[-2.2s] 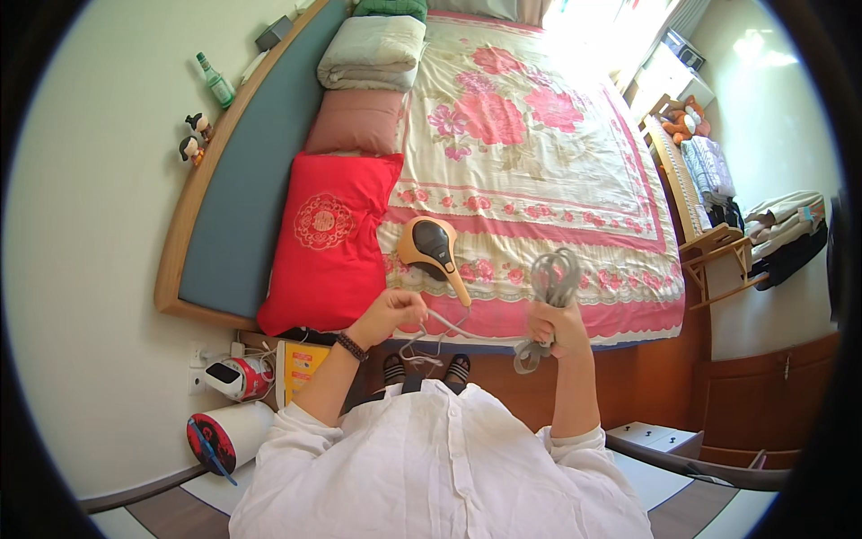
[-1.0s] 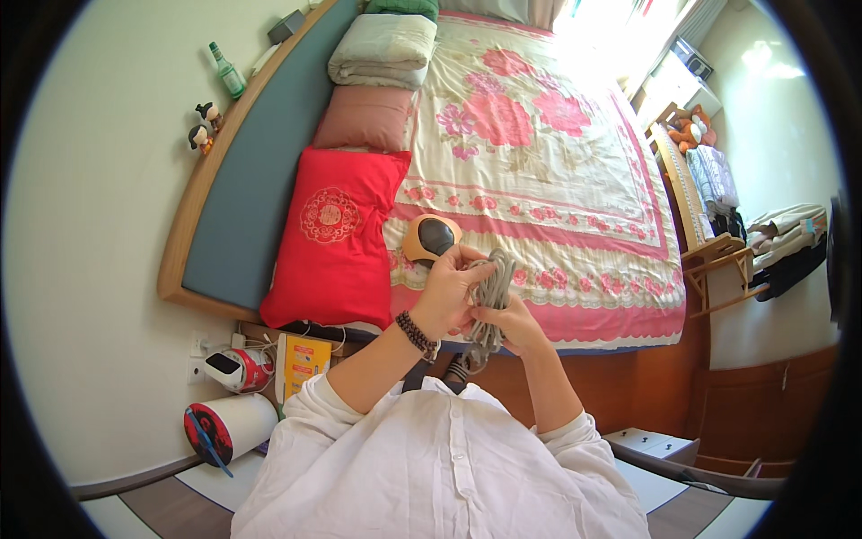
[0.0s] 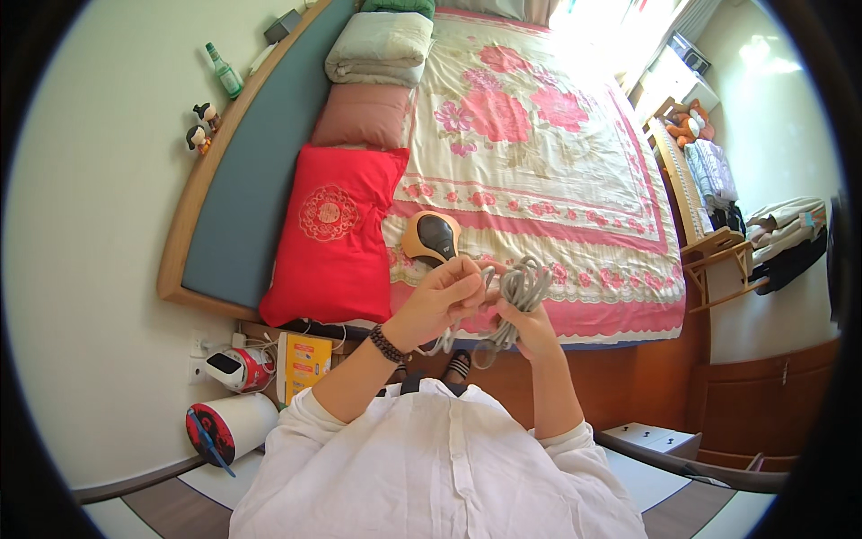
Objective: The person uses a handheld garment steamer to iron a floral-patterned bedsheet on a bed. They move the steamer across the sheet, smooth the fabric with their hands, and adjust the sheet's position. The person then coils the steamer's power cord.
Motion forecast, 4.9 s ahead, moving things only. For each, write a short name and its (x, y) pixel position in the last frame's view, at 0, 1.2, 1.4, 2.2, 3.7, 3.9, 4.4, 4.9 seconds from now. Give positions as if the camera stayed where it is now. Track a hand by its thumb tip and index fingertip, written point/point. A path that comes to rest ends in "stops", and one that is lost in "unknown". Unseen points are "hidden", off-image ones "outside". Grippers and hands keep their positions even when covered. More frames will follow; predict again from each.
gray power cord: (516, 302) (558, 309) (583, 305) (618, 286) (567, 291) (601, 291) (520, 302) (509, 308)
left hand: (472, 275)/(473, 283) (502, 337)/(499, 309) (448, 298)/(453, 295) (459, 330)/(460, 334) (501, 341)/(507, 324) (459, 338)/(464, 338) (478, 302)/(477, 294) (479, 299)/(468, 289)
right hand: (498, 302)/(492, 280) (539, 307)/(541, 305) (565, 303)/(566, 299) (608, 272)/(608, 271) (557, 284)/(558, 273) (584, 283)/(586, 274) (499, 297)/(498, 293) (490, 318)/(493, 306)

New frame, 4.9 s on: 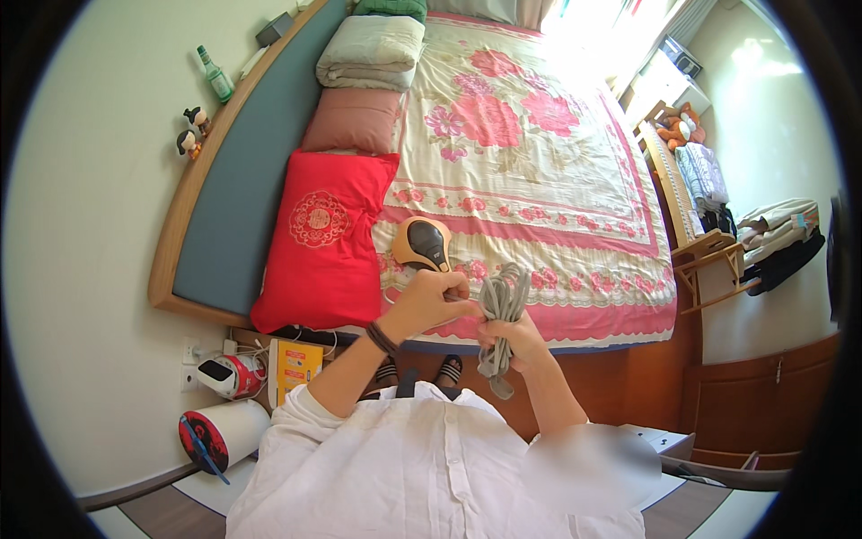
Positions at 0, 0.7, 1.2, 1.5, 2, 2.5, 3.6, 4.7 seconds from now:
gray power cord: (501, 317) (499, 306) (537, 283) (602, 286) (528, 296) (505, 310) (534, 310) (506, 316)
left hand: (471, 308)/(461, 298) (459, 255)/(460, 262) (489, 293)/(495, 287) (454, 347)/(453, 352) (491, 262)/(491, 272) (504, 274)/(489, 272) (486, 276)/(488, 275) (472, 309)/(472, 307)
right hand: (482, 327)/(486, 315) (478, 316)/(476, 290) (521, 283)/(516, 264) (580, 283)/(581, 274) (509, 297)/(516, 289) (493, 298)/(492, 305) (526, 310)/(522, 303) (500, 311)/(497, 313)

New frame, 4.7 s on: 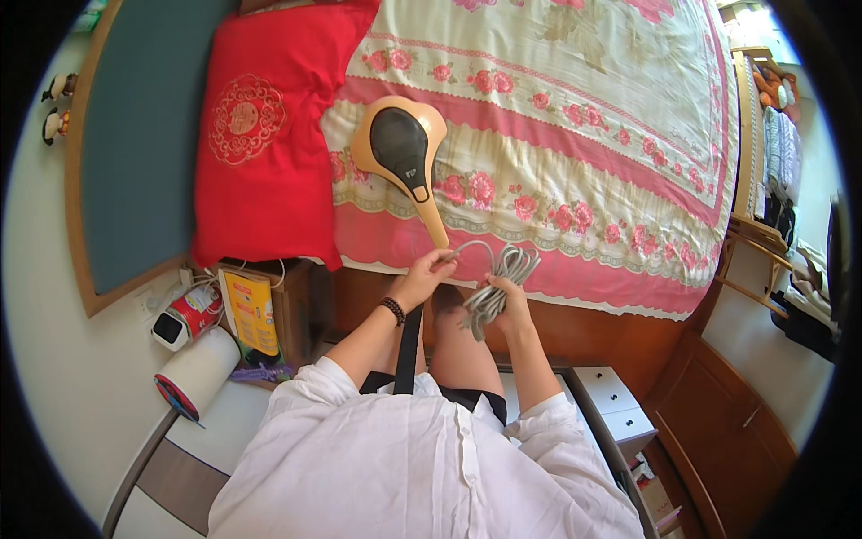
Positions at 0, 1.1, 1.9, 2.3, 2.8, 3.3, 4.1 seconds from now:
gray power cord: (498, 286) (474, 260) (471, 257) (482, 253) (468, 253) (460, 252) (465, 261)
left hand: (453, 264)/(456, 254) (469, 232)/(466, 230) (448, 302)/(442, 297) (438, 318)/(440, 330) (451, 296)/(441, 287) (455, 263)/(450, 259) (429, 270)/(434, 258)
right hand: (492, 278)/(488, 276) (463, 256)/(464, 249) (462, 245)/(468, 248) (471, 240)/(477, 240) (456, 244)/(459, 243) (450, 248)/(452, 244) (454, 275)/(456, 251)

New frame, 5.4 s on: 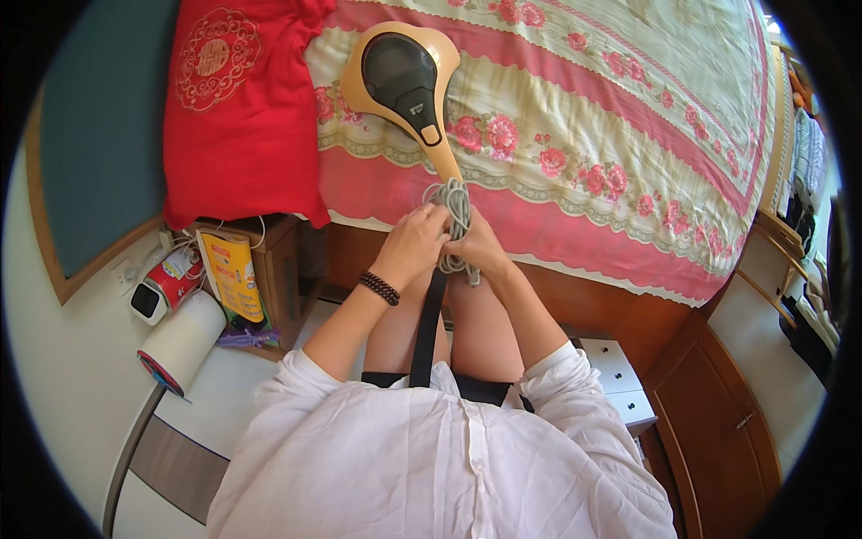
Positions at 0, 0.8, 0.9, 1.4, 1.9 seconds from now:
gray power cord: (455, 225) (455, 224) (454, 223) (447, 225) (439, 258)
left hand: (442, 237)/(441, 223) (442, 223)/(436, 222) (438, 231)/(433, 227) (426, 241)/(423, 230) (468, 205)/(462, 201)
right hand: (436, 246)/(444, 211) (443, 244)/(461, 223) (445, 242)/(462, 222) (445, 246)/(461, 227) (443, 270)/(444, 258)

